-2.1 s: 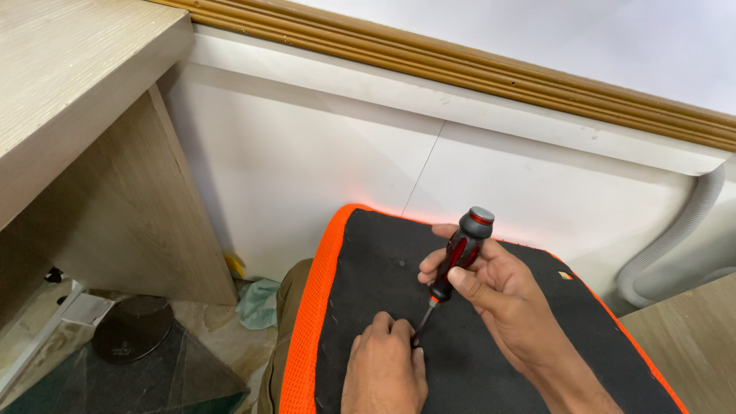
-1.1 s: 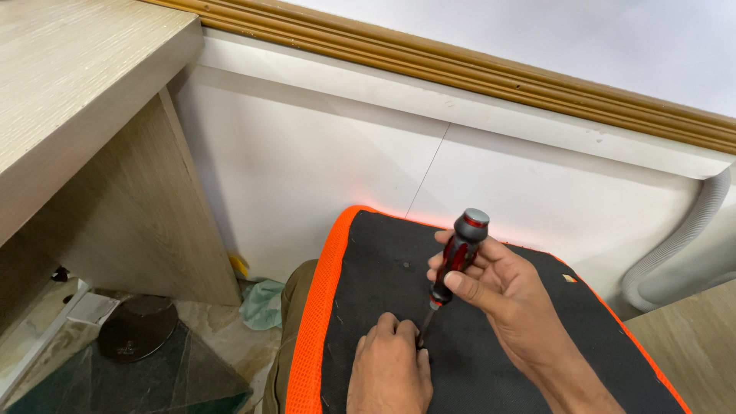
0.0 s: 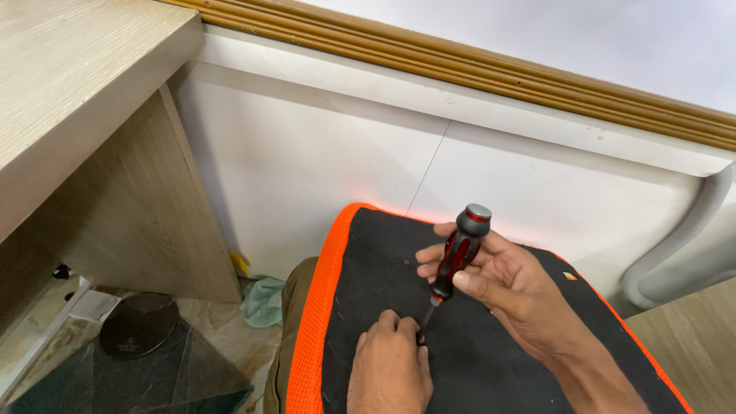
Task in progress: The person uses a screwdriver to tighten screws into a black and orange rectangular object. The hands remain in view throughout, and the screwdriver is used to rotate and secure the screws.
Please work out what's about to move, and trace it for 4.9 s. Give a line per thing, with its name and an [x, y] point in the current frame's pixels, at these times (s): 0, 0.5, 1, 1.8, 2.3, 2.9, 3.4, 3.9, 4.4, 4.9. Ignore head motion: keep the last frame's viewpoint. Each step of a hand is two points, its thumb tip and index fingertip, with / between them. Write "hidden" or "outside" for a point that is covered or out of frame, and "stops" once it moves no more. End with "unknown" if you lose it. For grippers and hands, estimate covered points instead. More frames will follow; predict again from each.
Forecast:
black and red screwdriver: [455, 260] [467, 270] [470, 269] [465, 270] [458, 273] [470, 271] [473, 273] [463, 266] [458, 263] [456, 261]
right hand: [457, 279]/[444, 238] [452, 286]/[449, 252] [450, 283]/[453, 254] [456, 292]/[449, 254] [441, 298]/[439, 261] [446, 293]/[443, 249] [448, 290]/[447, 254] [448, 289]/[440, 249] stops

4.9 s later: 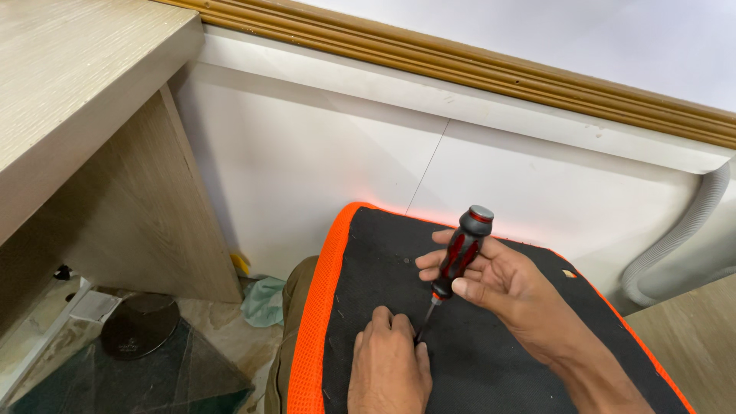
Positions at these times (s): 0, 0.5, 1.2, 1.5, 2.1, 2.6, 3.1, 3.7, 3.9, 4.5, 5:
black and red screwdriver: [457, 261] [458, 266] [458, 263] [461, 266] [455, 280] [441, 273] [471, 275] [446, 269] [463, 278] [453, 267] [455, 263]
right hand: [453, 287]/[442, 248] [451, 291]/[442, 254] [449, 289]/[441, 249] [450, 286]/[445, 251] [438, 307]/[441, 270] [412, 258]/[446, 283] [468, 267]/[474, 285] [415, 248]/[445, 277] [444, 293]/[460, 304] [421, 251]/[452, 282] [427, 243]/[439, 258]

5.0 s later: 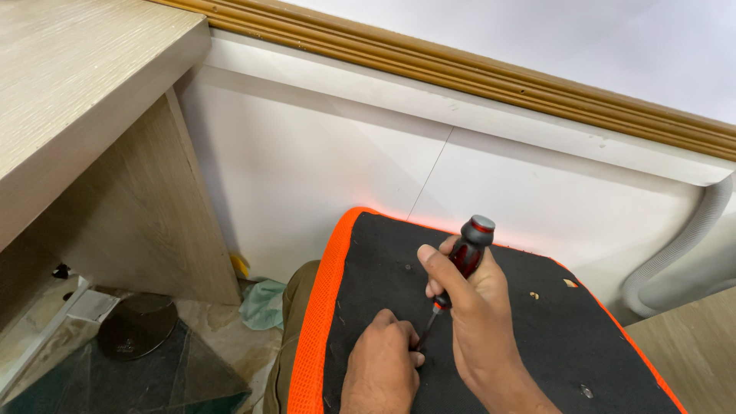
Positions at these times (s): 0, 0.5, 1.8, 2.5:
black and red screwdriver: [458, 269] [457, 274] [440, 275] [466, 268]
right hand: [430, 249]/[442, 264] [436, 248]/[462, 280] [418, 305]/[423, 269] [448, 285]/[446, 255]

